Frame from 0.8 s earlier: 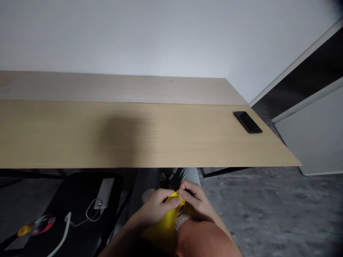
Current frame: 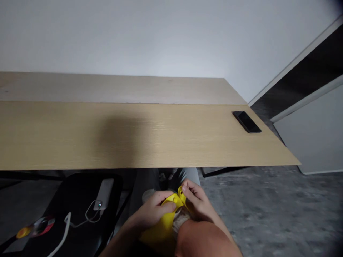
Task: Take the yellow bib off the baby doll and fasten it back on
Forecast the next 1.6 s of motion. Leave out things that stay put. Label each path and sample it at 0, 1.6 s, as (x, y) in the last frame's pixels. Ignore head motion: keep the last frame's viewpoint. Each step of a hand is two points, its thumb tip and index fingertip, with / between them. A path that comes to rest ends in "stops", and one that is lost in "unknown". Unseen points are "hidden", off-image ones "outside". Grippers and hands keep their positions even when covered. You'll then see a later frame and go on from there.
yellow bib with orange pocket: (162, 230) (150, 230)
left hand: (177, 207)/(174, 211) (159, 211)/(157, 209)
right hand: (183, 187)/(184, 195) (196, 217)/(188, 198)

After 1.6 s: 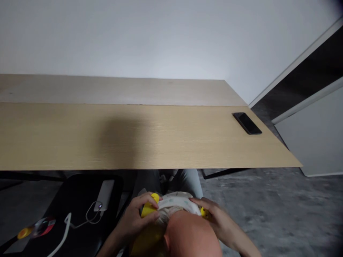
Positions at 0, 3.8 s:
yellow bib with orange pocket: (150, 232) (174, 133)
left hand: (159, 212)/(158, 211) (162, 102)/(160, 110)
right hand: (196, 219)/(188, 200) (196, 108)/(196, 110)

